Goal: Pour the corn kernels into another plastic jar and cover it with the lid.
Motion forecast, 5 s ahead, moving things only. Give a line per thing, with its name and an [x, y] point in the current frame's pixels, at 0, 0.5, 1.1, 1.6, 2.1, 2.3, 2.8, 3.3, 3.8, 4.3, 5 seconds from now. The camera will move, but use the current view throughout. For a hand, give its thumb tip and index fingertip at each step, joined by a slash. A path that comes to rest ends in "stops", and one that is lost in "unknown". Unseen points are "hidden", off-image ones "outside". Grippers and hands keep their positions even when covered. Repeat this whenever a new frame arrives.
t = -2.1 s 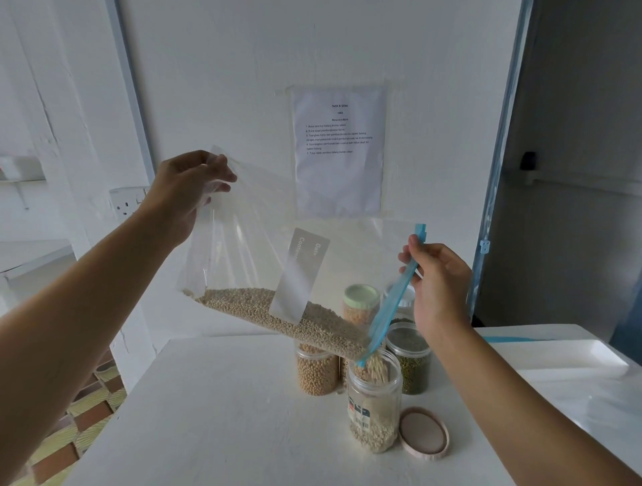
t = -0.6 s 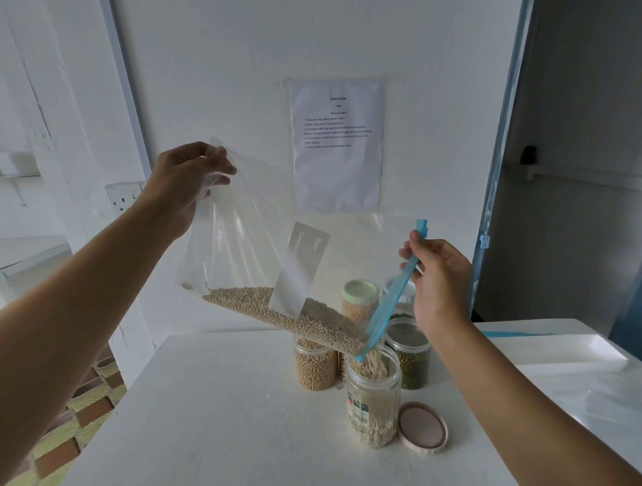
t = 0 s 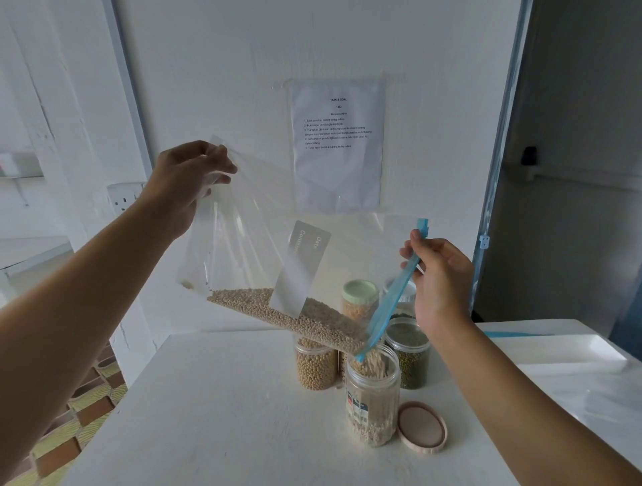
clear zip bag with blue seal: [299, 258] [298, 255] [298, 255] [298, 253] [304, 254] [305, 256] [309, 260] [314, 258] [312, 259] [307, 259] [301, 257]
left hand: [235, 155]/[233, 166] [234, 149]/[232, 161] [233, 149]/[232, 161] [235, 147]/[234, 159] [241, 149]/[241, 161] [243, 151]/[243, 163] [245, 155]/[244, 168] [254, 151]/[254, 165] [252, 154]/[252, 168] [247, 154]/[247, 166] [241, 148]/[241, 162]
right hand: [415, 234]/[411, 242] [415, 232]/[412, 239] [414, 232]/[409, 239] [413, 231]/[409, 239] [418, 233]/[417, 241] [419, 233]/[418, 242] [424, 237]/[422, 247] [431, 238]/[427, 247] [428, 238]/[424, 247] [421, 239]/[416, 248] [418, 237]/[412, 247]

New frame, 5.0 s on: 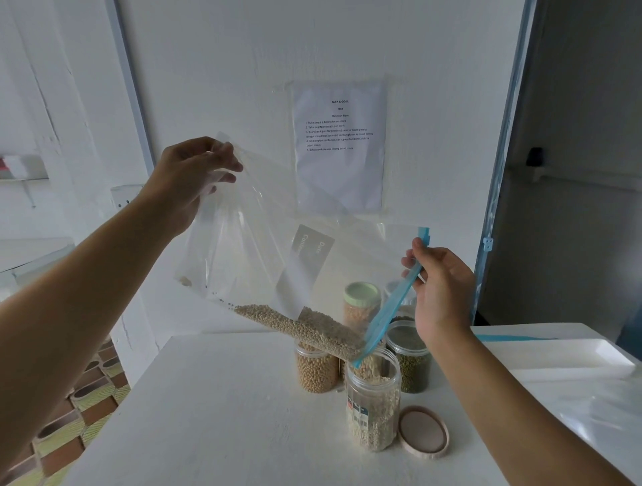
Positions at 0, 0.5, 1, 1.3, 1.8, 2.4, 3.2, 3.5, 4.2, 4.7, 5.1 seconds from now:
clear zip bag with blue seal: [300, 260] [297, 257] [297, 256] [302, 256] [314, 257] [316, 260] [306, 257] [307, 253] [313, 256] [325, 258] [324, 257]
left hand: [240, 151]/[240, 165] [237, 148]/[235, 160] [237, 144]/[236, 157] [244, 146]/[243, 160] [260, 148]/[259, 163] [262, 148]/[261, 164] [252, 141]/[252, 155] [253, 136]/[253, 150] [260, 139]/[261, 153] [277, 142]/[278, 158] [279, 140]/[279, 155]
right hand: [419, 240]/[413, 250] [415, 239]/[411, 249] [415, 237]/[411, 249] [419, 239]/[414, 249] [431, 243]/[428, 252] [433, 248]/[430, 257] [424, 243]/[417, 254] [425, 241]/[420, 251] [431, 245]/[426, 256] [441, 251]/[438, 260] [440, 250]/[435, 260]

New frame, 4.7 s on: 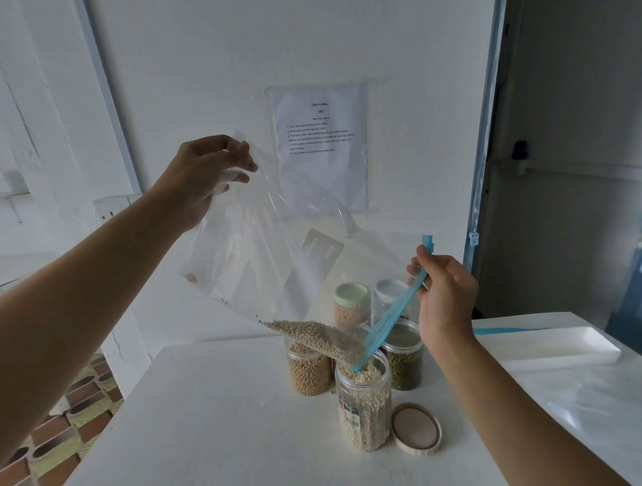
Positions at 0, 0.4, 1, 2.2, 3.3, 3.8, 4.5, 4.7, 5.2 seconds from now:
clear zip bag with blue seal: [306, 262] [306, 261] [309, 260] [309, 263] [314, 260] [314, 258] [319, 265] stops
left hand: [252, 149]/[254, 164] [254, 146]/[255, 161] [263, 143]/[263, 161] [255, 146]/[257, 165] [268, 142]/[273, 154] [277, 135]/[278, 150] [307, 185]/[290, 160] [271, 213]/[273, 175] [260, 185]/[258, 195]
right hand: [422, 248]/[419, 257] [421, 248]/[416, 257] [423, 254]/[420, 264] [426, 256]/[420, 269] [428, 257]/[425, 268] [430, 260]/[428, 272] [439, 270]/[435, 278] stops

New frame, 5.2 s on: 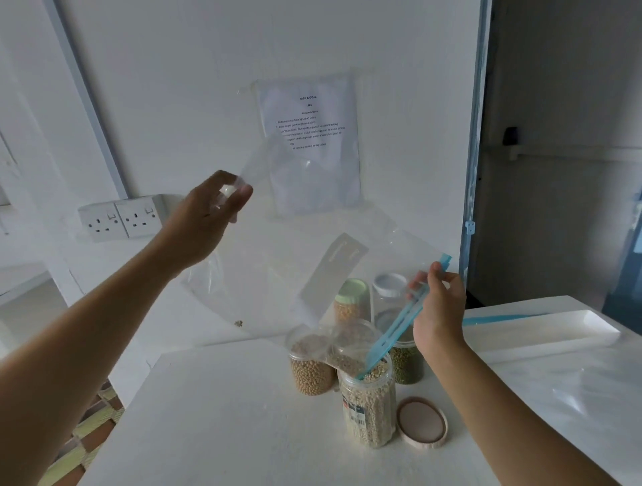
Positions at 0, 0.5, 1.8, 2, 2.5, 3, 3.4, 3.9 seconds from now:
clear zip bag with blue seal: [315, 263] [326, 244] [332, 249] [324, 262] [329, 255] [329, 250] [328, 254] [326, 247]
left hand: [250, 185]/[248, 194] [281, 147]/[274, 164] [260, 226]/[257, 184] [247, 231]/[250, 211] [244, 262]/[240, 228] [248, 229]/[245, 212] [241, 224]/[246, 224] [236, 209]/[238, 217]
right hand: [436, 261]/[431, 271] [448, 260]/[439, 267] [451, 269]/[445, 277] [445, 268]/[438, 276] [445, 269]/[437, 276] [445, 266]/[437, 275] stops

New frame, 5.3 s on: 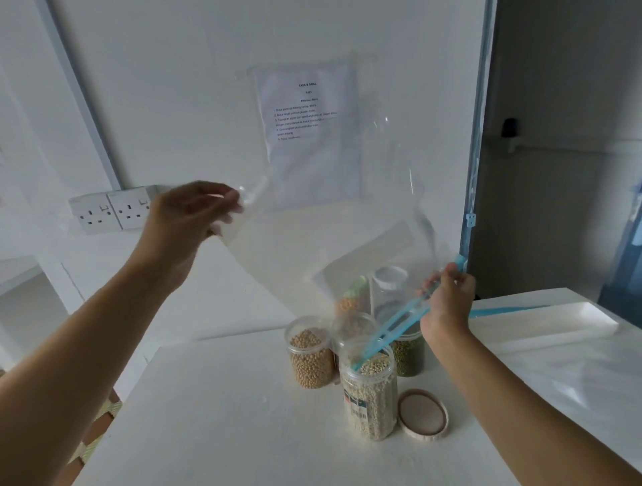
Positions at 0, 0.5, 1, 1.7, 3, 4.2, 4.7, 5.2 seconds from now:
clear zip bag with blue seal: [339, 230] [335, 244] [334, 249] [338, 247] [340, 234] [376, 303] [382, 299] [379, 308]
left hand: [241, 202]/[242, 201] [235, 194]/[230, 196] [226, 201]/[226, 207] [236, 210]/[230, 212] [250, 224]/[232, 193] [350, 356]/[334, 327] [361, 326]/[350, 301] [357, 345]/[354, 316]
right hand: [451, 260]/[443, 267] [453, 264]/[446, 272] [449, 268]/[444, 276] [448, 272]/[442, 278] [449, 273]/[442, 278] [434, 269]/[430, 267] [446, 298]/[443, 297] [442, 302]/[440, 299]

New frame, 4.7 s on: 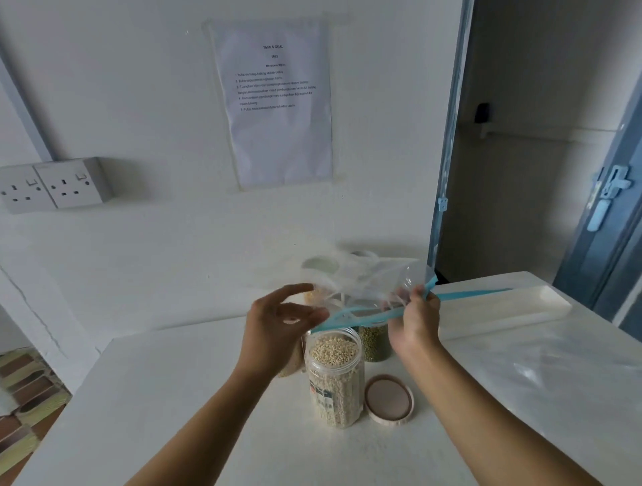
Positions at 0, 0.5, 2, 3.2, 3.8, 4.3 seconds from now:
clear zip bag with blue seal: [351, 286] [348, 295] [351, 292] [348, 289] [348, 285] [320, 267]
left hand: [328, 315]/[317, 289] [323, 335]/[321, 305] [326, 351]/[314, 329] [321, 343]/[314, 336] [302, 319]/[302, 314] [239, 275]/[242, 261]
right hand: [416, 284]/[413, 283] [412, 287]/[409, 285] [416, 286]/[412, 285] [415, 299]/[414, 299] [405, 288]/[408, 290] [377, 243]/[386, 229]

